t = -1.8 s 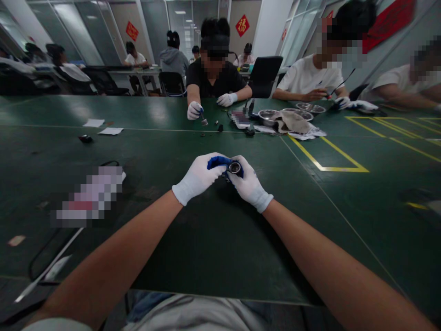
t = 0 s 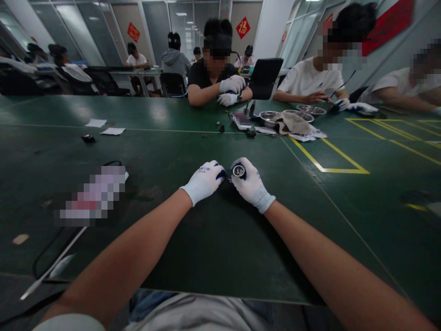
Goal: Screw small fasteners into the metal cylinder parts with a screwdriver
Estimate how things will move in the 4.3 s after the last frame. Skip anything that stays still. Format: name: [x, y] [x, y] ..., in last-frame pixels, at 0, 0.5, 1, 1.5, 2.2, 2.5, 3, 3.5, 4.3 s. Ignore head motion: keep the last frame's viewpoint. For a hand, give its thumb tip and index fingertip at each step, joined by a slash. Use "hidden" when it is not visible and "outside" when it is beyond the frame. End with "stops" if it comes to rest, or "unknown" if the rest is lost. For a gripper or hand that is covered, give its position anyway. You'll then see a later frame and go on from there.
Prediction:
black metal cylinder part with silver rim: [238, 171] [239, 170] [238, 171] [237, 176] [236, 177] [237, 176] [235, 171] [251, 161] [251, 146]
left hand: [223, 179]/[224, 176] [221, 172]/[224, 170] [230, 171]/[235, 165] [233, 177]/[235, 178] [232, 177]/[234, 180] [233, 176]/[234, 181] [234, 174]/[231, 163] [207, 152]/[196, 141] [222, 144]/[219, 137]
right hand: [232, 176]/[233, 171] [232, 174]/[234, 169] [229, 174]/[233, 170] [226, 180]/[231, 177] [226, 181]/[231, 178] [226, 181]/[232, 178] [228, 177]/[230, 168] [241, 160]/[247, 158] [243, 144]/[247, 143]

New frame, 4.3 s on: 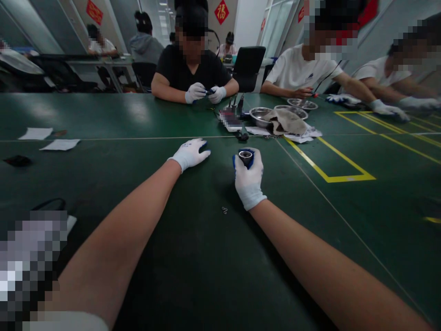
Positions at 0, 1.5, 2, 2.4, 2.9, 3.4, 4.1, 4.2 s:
black metal cylinder part with silver rim: [245, 157] [195, 169] [208, 175] [197, 170] stops
left hand: [209, 152]/[205, 142] [200, 175]/[195, 161] [208, 185]/[205, 167] [201, 179]/[195, 163] stops
right hand: [235, 155]/[240, 153] [213, 189]/[212, 187] [217, 183]/[215, 183] [226, 179]/[225, 178] [230, 180]/[226, 177] [235, 170]/[234, 170] [232, 193]/[228, 177] [232, 192]/[230, 178]

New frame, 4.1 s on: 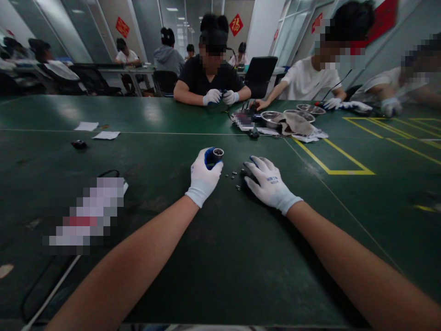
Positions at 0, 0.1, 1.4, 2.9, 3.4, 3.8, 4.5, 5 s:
black metal cylinder part with silver rim: [217, 154] [218, 154] [217, 155] [206, 160] [209, 162] [212, 155] [220, 140] [220, 140]
left hand: [220, 162]/[217, 151] [221, 162]/[217, 150] [220, 162]/[217, 151] [202, 164]/[206, 153] [203, 165]/[211, 155] [204, 164]/[208, 158] [213, 171]/[214, 166] [213, 166]/[214, 164]
right hand: [244, 180]/[241, 166] [244, 179]/[242, 168] [248, 176]/[249, 162] [331, 165]/[346, 165] unknown

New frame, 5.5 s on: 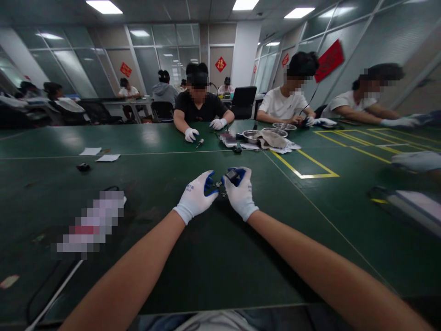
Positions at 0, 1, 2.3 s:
left hand: [215, 191]/[213, 173] [216, 187]/[213, 185] [213, 178]/[209, 177]

